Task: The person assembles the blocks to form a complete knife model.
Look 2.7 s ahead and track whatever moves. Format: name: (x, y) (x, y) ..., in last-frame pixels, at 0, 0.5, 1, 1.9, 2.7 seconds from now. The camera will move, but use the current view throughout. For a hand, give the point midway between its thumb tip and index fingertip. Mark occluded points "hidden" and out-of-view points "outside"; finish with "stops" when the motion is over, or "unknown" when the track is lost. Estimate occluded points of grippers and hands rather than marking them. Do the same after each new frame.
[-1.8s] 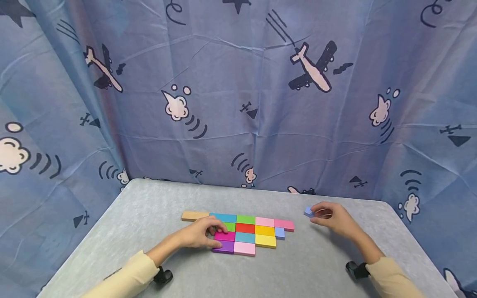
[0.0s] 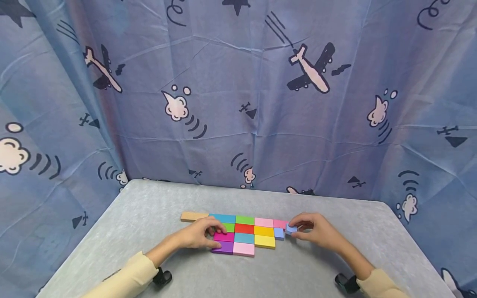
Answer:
small light blue square block: (291, 229) (279, 243) (264, 250) (262, 252) (261, 251)
right hand: (297, 231) (286, 244) (271, 252) stops

